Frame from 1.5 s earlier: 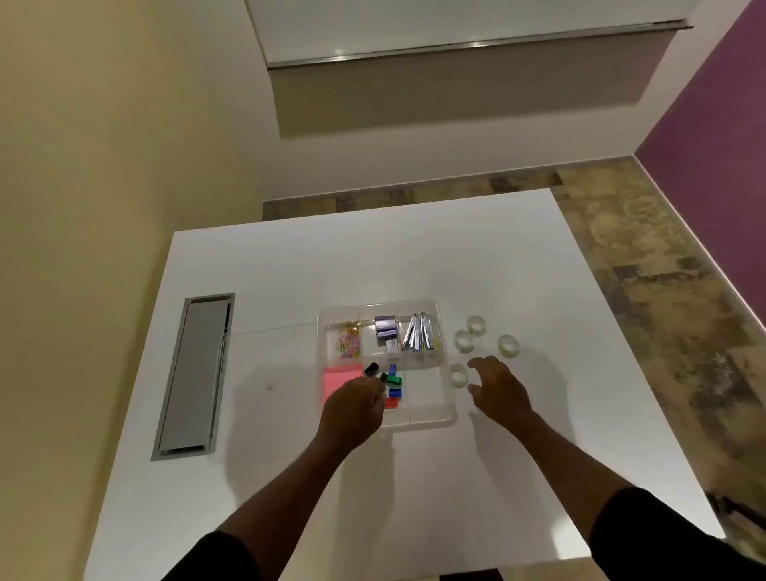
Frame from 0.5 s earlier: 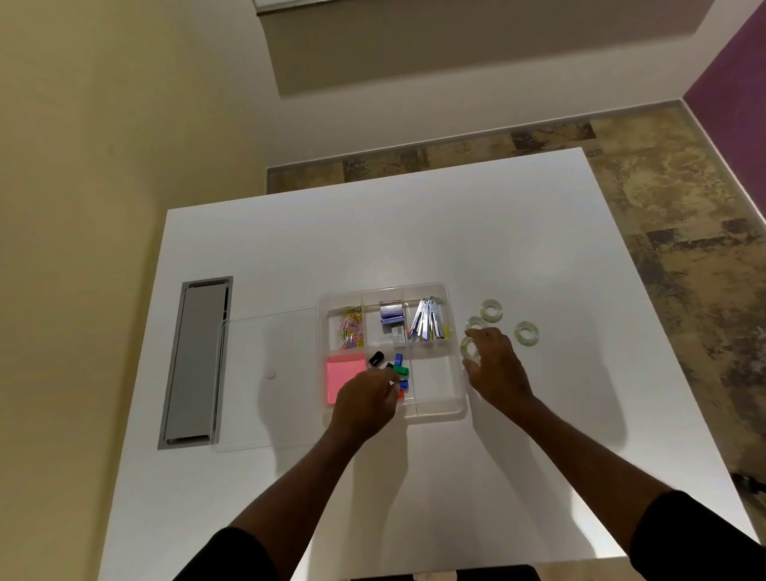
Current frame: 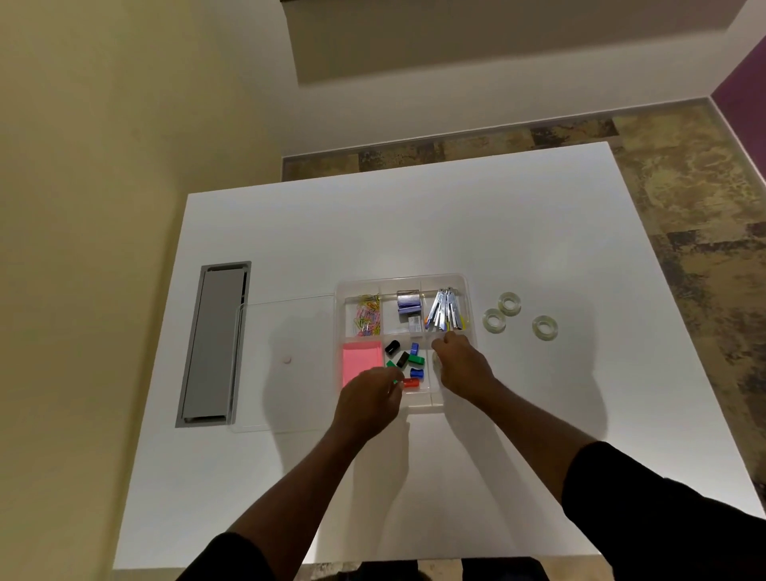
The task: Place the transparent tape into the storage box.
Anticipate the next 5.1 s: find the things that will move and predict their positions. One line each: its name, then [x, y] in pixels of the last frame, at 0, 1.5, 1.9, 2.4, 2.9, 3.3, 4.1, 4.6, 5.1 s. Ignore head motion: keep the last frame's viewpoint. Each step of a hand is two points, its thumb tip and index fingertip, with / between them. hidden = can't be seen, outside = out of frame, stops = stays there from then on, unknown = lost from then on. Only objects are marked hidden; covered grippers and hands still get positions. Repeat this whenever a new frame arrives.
roll of transparent tape: [545, 327] [504, 348] [483, 353] [459, 360] stops
roll of transparent tape: [494, 320] [494, 320] [494, 320] [494, 320] hidden hidden [460, 371] stops
left hand: [401, 380]/[401, 375] [416, 376]/[415, 360] [412, 381]/[411, 360] [414, 384]/[414, 370] [421, 379]/[421, 366] [420, 379]/[419, 366] [411, 386]/[412, 377] stops
right hand: [443, 366]/[437, 346] [505, 360]/[510, 338] [455, 366]/[454, 345] [486, 349]/[478, 335] [508, 335]/[492, 308] [509, 352]/[506, 343] [464, 378]/[456, 354] [489, 340]/[497, 308] [518, 333]/[504, 303]

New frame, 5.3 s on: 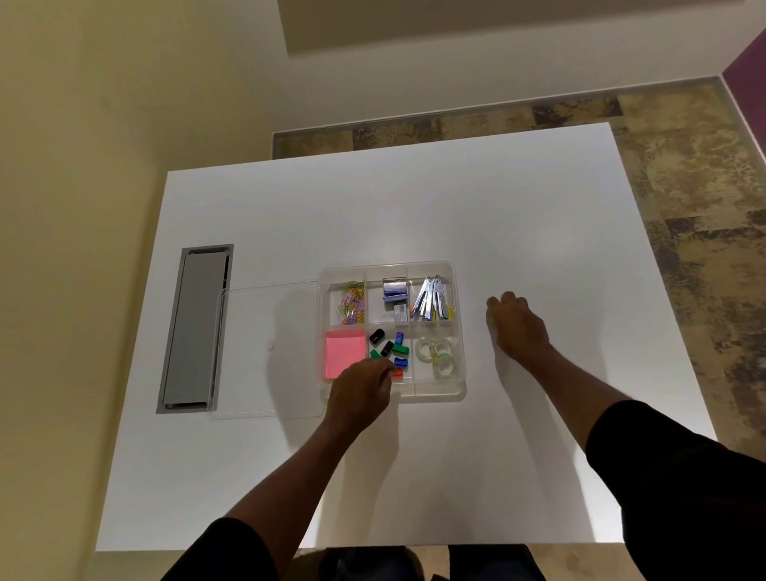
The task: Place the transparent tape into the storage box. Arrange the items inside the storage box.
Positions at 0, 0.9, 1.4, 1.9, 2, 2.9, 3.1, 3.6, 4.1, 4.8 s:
left hand: [388, 370]/[393, 368] [383, 383]/[385, 380] [383, 384]/[385, 380] [406, 382]/[406, 365] [416, 381]/[412, 358] [423, 353]/[419, 330] [424, 353]/[419, 334] [407, 363]/[404, 336] [397, 368]/[396, 344] [386, 374]/[387, 348]
right hand: [508, 323]/[501, 314] [442, 371]/[438, 344] [459, 357]/[450, 340] [453, 361]/[455, 351] [446, 362]/[448, 352] [452, 358]/[455, 353] [453, 360]/[455, 351] [452, 358]/[455, 353] [445, 354]/[452, 351] [427, 343]/[430, 340]

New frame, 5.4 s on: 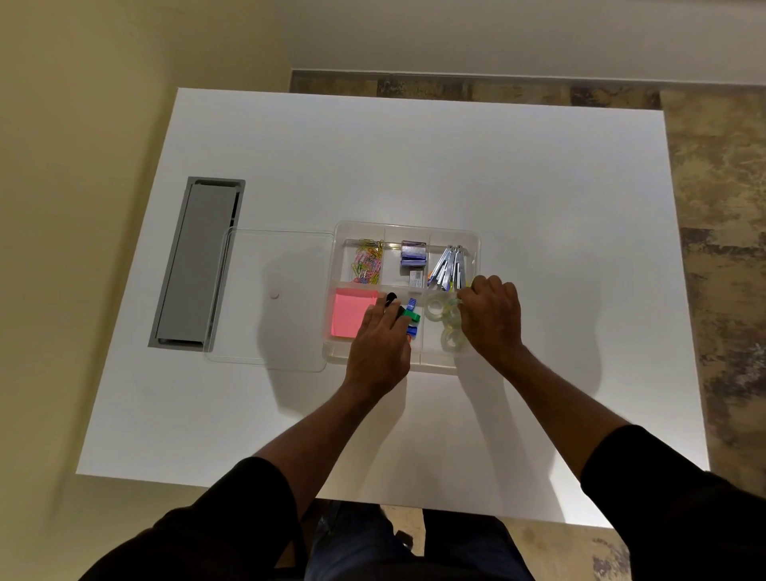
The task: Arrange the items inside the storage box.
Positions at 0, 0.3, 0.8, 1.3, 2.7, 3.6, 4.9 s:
left hand: [405, 340]/[406, 316] [407, 341]/[409, 316] [403, 343]/[407, 319] [403, 347]/[405, 324] [406, 348]/[422, 326] [413, 340]/[419, 327] [429, 337]/[426, 324]
right hand: [474, 300]/[473, 302] [458, 324]/[454, 310] [452, 330]/[446, 318] [442, 325]/[447, 328] [475, 321]/[469, 321] [445, 340]/[440, 331] [449, 341]/[454, 344]

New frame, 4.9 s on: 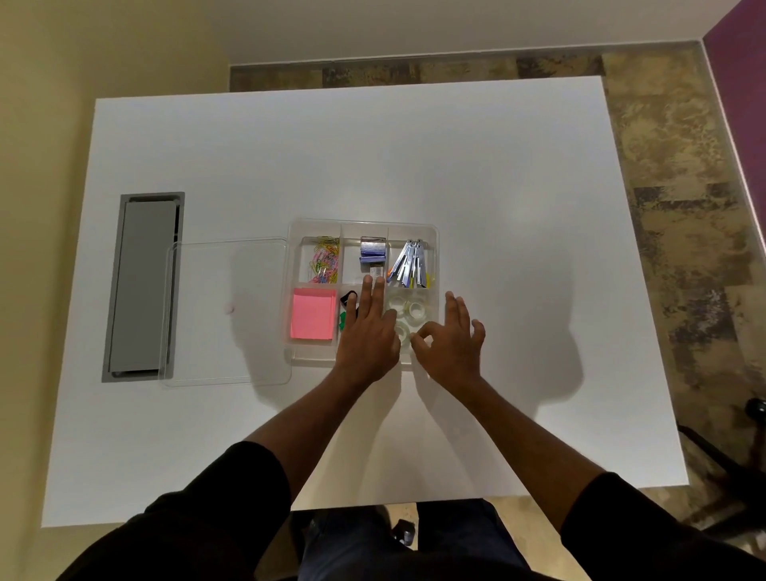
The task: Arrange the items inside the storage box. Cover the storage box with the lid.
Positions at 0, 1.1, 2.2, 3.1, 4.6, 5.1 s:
left hand: [394, 332]/[390, 319] [305, 320]/[286, 295] [306, 326]/[286, 299] [300, 327]/[279, 301] [184, 398]/[165, 385] [161, 387]/[154, 380]
right hand: [415, 333]/[421, 336] [395, 311]/[418, 302] [419, 314]/[410, 303] [423, 312]/[419, 298] [264, 394]/[255, 375] [269, 398]/[259, 377]

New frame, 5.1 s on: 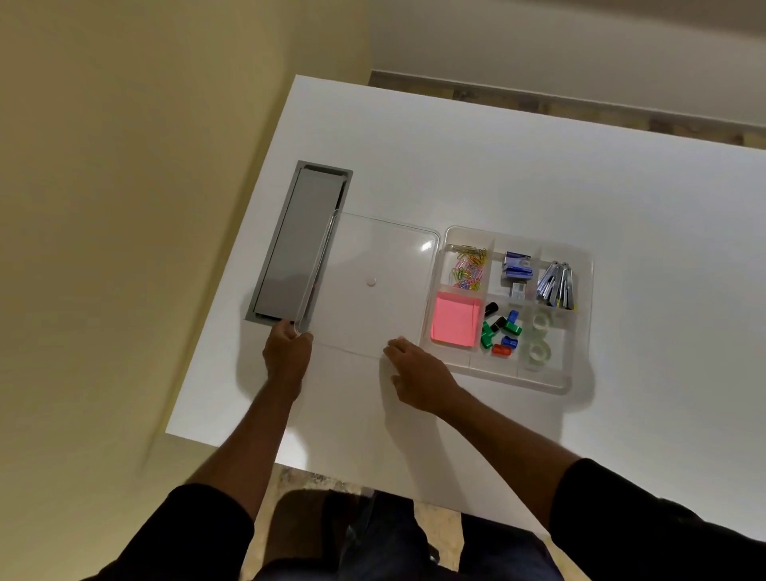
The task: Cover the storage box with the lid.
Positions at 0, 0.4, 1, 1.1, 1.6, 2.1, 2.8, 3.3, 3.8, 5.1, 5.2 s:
clear plastic lid with red dot: [371, 283] [374, 278] [373, 279] [369, 282] [355, 270] [388, 210] [498, 264] [511, 290] [509, 298] stops
left hand: [308, 339]/[306, 330] [298, 331]/[295, 317] [305, 320]/[305, 318] [303, 323]/[303, 320] [288, 293]/[292, 292] [361, 253]/[367, 253] [415, 288]/[414, 285] [438, 308]/[425, 293] [433, 314]/[425, 306] [489, 313]/[465, 242] [489, 308]/[478, 229]
right hand: [400, 378]/[392, 356] [399, 377]/[390, 346] [400, 386]/[388, 346] [396, 387]/[387, 346] [366, 340]/[366, 303] [448, 246]/[443, 228] [590, 296]/[607, 269] [595, 328]/[604, 297] [599, 332]/[603, 304] [556, 320]/[600, 270] [546, 319]/[581, 251]

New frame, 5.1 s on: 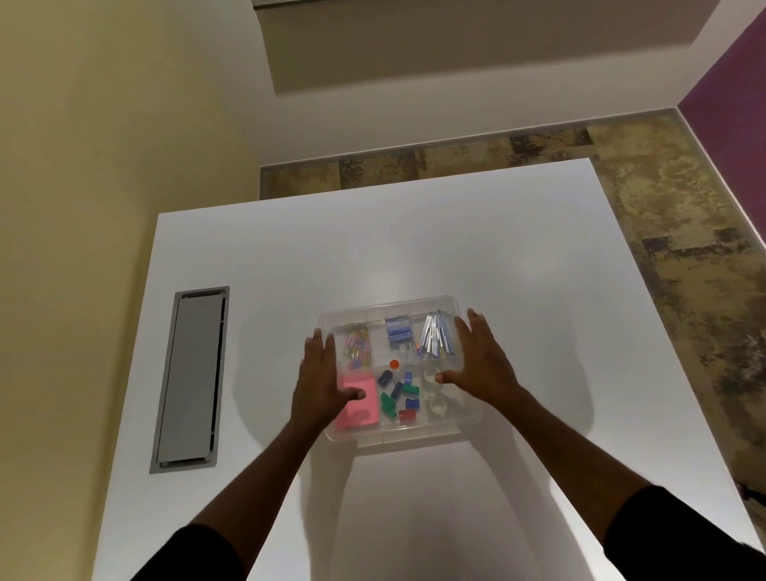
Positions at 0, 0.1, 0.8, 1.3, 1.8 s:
left hand: [370, 392]/[330, 331] [371, 386]/[339, 316] [366, 387]/[349, 312] [365, 385]/[348, 314] [368, 433]/[329, 386]
right hand: [431, 378]/[455, 317] [422, 379]/[434, 306] [422, 377]/[432, 300] [425, 378]/[444, 296] [441, 428]/[468, 367]

